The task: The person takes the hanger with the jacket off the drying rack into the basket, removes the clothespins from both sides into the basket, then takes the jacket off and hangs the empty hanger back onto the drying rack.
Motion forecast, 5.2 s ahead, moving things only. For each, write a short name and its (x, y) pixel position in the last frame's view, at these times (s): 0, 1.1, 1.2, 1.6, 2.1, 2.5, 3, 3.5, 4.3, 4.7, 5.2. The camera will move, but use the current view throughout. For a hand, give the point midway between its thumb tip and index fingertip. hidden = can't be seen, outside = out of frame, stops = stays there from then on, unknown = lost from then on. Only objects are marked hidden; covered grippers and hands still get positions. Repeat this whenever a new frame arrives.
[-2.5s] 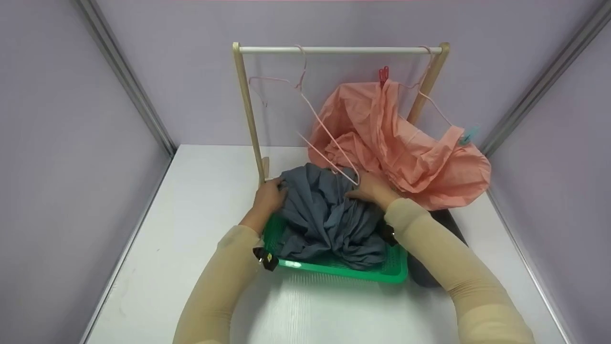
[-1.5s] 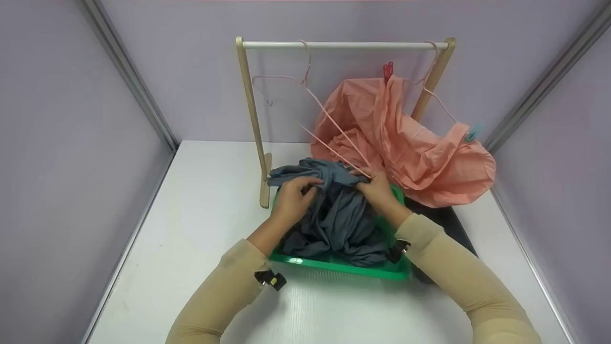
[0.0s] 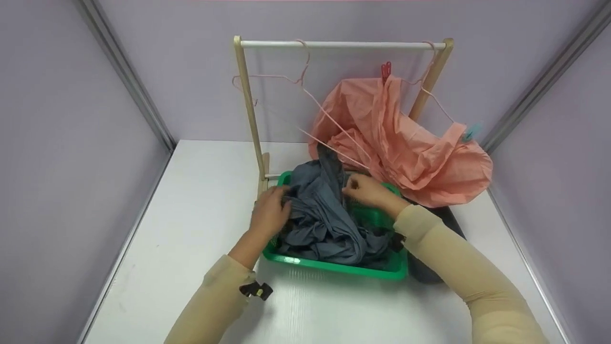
dark gray jacket: (327, 215) (329, 227) (328, 230) (325, 231) (328, 227) (330, 226) (330, 226) (329, 225) (331, 220) stops
left hand: (290, 198) (301, 210) (306, 218) (308, 240) (307, 229) (291, 209) (275, 204) (272, 205) (269, 207) (269, 207) (263, 167)
right hand: (342, 193) (339, 213) (338, 223) (340, 237) (343, 231) (348, 227) (357, 239) (359, 234) (363, 218) (367, 214) (374, 214)

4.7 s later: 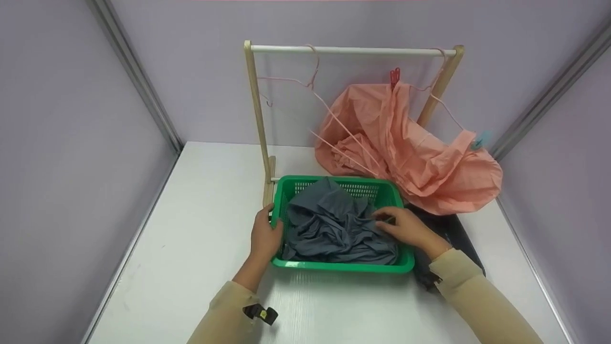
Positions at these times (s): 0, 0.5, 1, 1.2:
left hand: (275, 211) (269, 171) (247, 104) (249, 101)

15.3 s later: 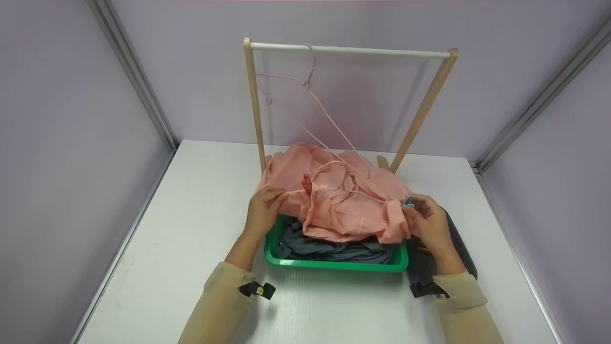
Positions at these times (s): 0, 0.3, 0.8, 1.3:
light blue clothespin: hidden (409, 203) (410, 204) (431, 201)

